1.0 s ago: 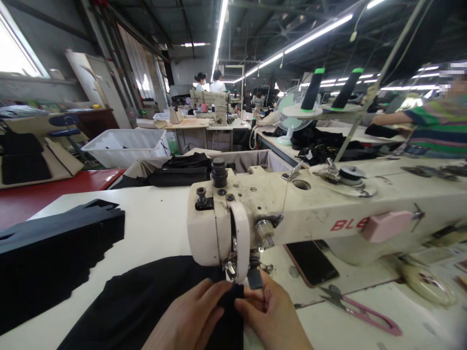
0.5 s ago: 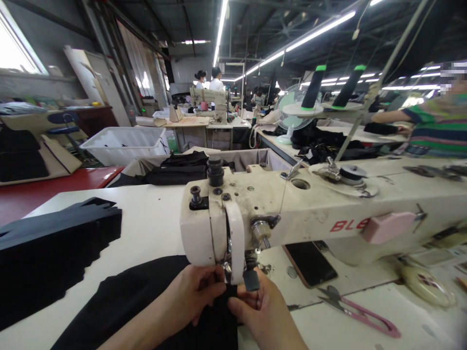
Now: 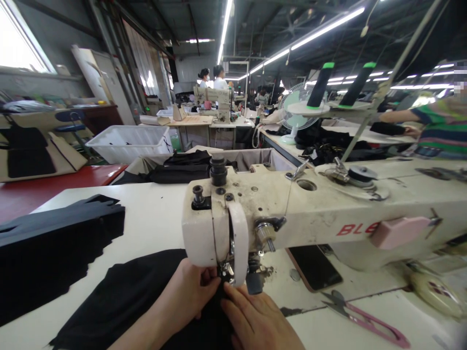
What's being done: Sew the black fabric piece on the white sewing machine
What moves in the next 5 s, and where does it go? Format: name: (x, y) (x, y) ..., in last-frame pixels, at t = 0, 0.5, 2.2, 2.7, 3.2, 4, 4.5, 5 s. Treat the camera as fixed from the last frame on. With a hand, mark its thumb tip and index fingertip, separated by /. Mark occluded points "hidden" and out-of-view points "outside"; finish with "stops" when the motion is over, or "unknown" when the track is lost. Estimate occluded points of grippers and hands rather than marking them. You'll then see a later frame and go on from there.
black fabric piece: (142, 299) (143, 299) (134, 285) (133, 283) (135, 284) (134, 276) (139, 273) (140, 265)
right hand: (228, 319)/(222, 305) (235, 305)/(221, 292) (237, 307)/(224, 297) (237, 300)/(229, 290) (243, 303)/(227, 298) (252, 303)/(231, 293) (249, 299)/(228, 286) (245, 297)/(231, 296)

